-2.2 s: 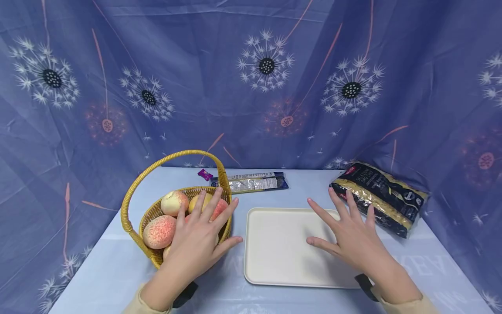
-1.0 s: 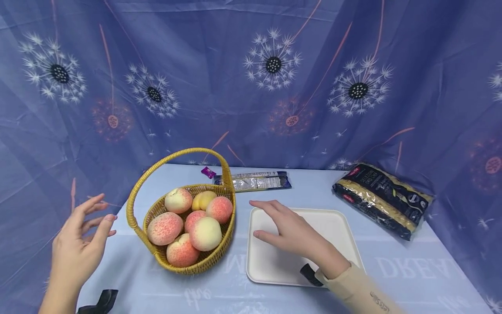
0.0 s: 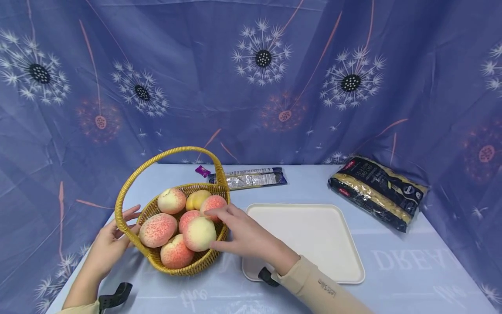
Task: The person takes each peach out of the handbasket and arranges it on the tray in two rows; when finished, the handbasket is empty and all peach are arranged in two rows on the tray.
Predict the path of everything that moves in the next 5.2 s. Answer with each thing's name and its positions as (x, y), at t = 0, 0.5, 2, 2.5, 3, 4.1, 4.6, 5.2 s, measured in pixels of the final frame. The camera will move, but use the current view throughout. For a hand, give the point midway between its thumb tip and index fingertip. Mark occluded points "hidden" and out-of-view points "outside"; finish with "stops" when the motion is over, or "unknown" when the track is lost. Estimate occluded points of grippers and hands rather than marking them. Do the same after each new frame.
pale yellow peach with pink blush: (200, 234) (200, 234) (200, 234) (210, 229) (228, 214) (263, 211) stops
right hand: (205, 232) (197, 237) (195, 237) (203, 231) (224, 216) (261, 211) stops

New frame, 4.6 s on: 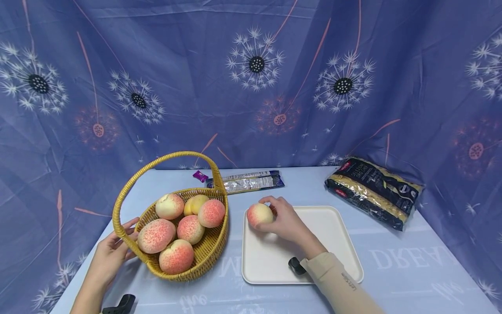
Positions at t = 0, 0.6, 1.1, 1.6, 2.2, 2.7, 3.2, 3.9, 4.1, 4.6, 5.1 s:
right hand: (257, 218) (255, 215) (253, 214) (251, 214) (252, 214) (250, 212) (250, 211) (250, 210) (250, 208) (243, 193) (216, 200)

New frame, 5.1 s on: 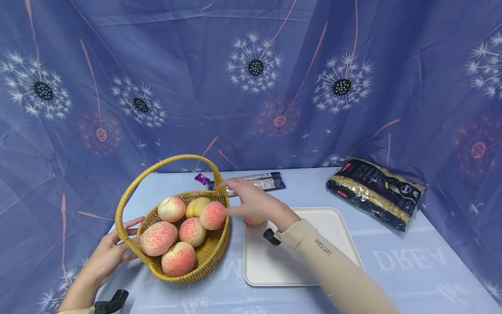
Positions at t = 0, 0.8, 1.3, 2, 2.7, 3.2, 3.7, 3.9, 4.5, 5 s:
round pink peach: (213, 215) (212, 217) (212, 216) (211, 216) (211, 216) (215, 212) (229, 203) (237, 200) (259, 199) (274, 203)
right hand: (217, 202) (201, 216) (205, 218) (205, 219) (206, 218) (208, 214) (224, 204) (232, 201) (255, 199) (271, 204)

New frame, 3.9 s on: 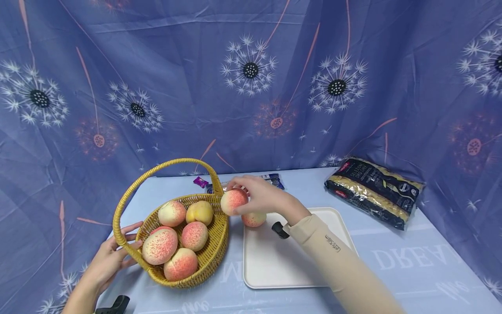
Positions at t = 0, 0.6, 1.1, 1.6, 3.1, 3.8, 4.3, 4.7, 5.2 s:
round pink peach: (234, 202) (256, 201) (271, 204) (280, 210) (280, 213) stops
right hand: (229, 204) (252, 201) (268, 205) (278, 210) (275, 213) (266, 199) (235, 197) (196, 209) (162, 230)

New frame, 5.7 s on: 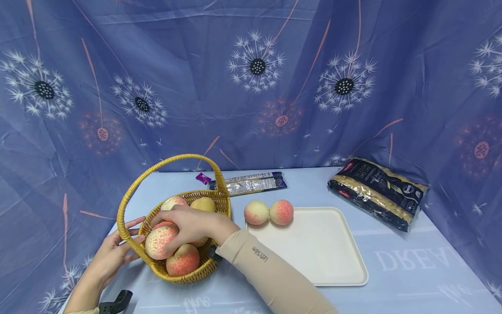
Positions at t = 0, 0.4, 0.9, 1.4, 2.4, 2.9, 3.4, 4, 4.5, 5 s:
large red-speckled peach: (162, 241) (161, 243) (164, 240) (181, 222) (244, 199) (275, 192) (298, 195) (312, 202) (309, 207) (307, 210)
right hand: (153, 244) (152, 249) (155, 246) (173, 225) (238, 200) (273, 193) (296, 194) (311, 201) (307, 206) (305, 210)

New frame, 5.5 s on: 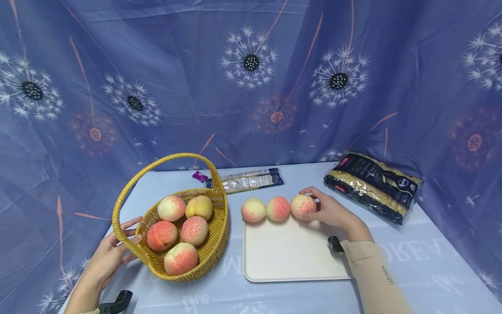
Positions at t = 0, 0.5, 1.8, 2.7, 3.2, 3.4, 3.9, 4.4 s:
right hand: (301, 207) (300, 206) (295, 192) (214, 203) (175, 204) (166, 205) (161, 211) (160, 215)

